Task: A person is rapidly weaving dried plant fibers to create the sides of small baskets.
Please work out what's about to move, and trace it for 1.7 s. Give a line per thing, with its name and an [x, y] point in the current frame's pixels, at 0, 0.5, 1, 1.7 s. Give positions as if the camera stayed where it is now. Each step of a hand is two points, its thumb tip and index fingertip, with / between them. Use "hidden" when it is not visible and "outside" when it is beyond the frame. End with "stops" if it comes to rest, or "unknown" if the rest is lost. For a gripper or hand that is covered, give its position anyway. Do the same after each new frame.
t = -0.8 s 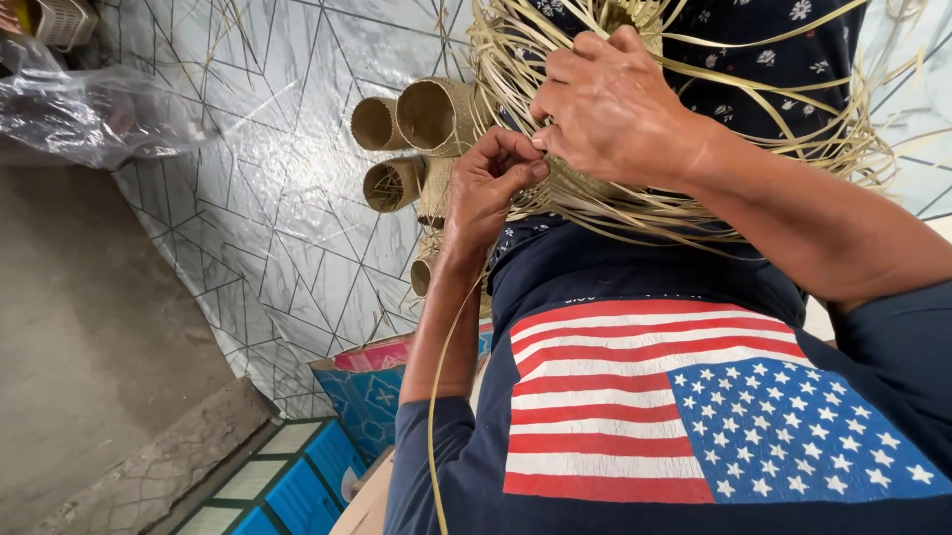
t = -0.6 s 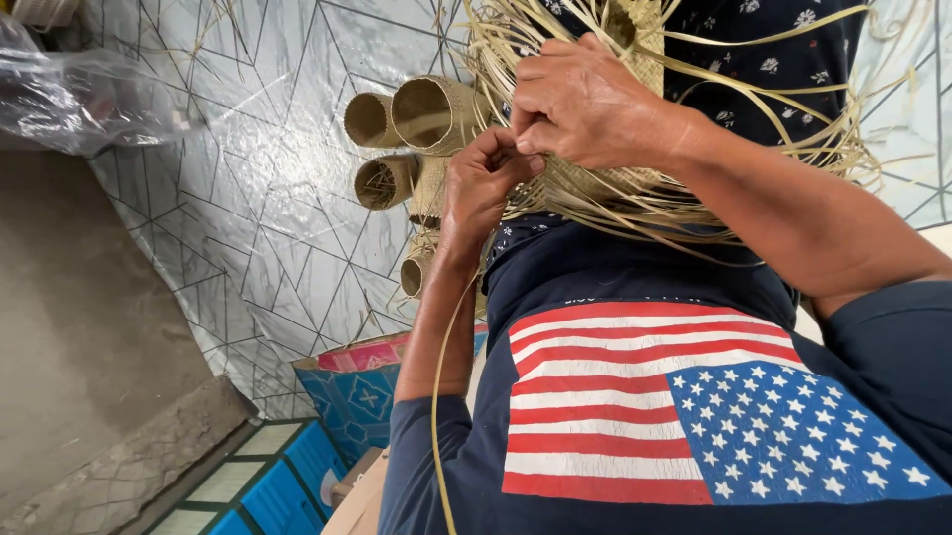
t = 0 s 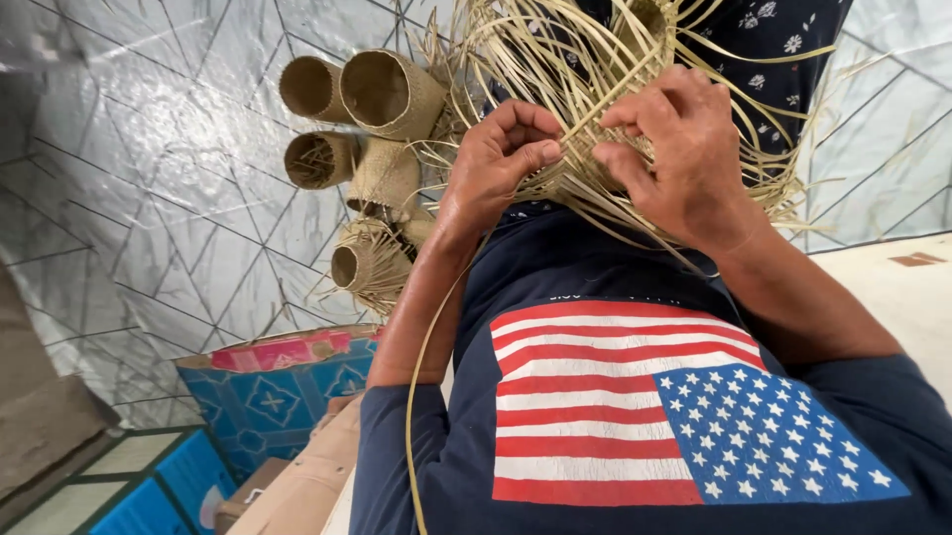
left hand: [555, 152]/[555, 131] [563, 163]/[559, 135] [553, 178]/[553, 174] [540, 151]/[540, 137]
right hand: [595, 147]/[606, 136] [578, 157]/[599, 164] [576, 175]/[610, 177] [567, 182]/[590, 179]

